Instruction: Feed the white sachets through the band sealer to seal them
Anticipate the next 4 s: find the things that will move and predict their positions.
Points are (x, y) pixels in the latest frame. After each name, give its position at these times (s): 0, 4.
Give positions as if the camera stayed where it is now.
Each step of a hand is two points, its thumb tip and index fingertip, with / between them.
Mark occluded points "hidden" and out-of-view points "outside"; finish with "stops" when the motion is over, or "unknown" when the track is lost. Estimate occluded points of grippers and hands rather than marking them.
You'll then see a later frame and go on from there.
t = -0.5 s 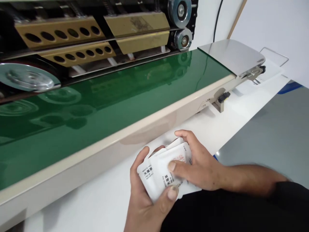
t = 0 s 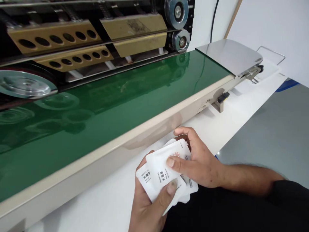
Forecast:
right hand: (168, 162)/(176, 132) (156, 162)/(164, 128)

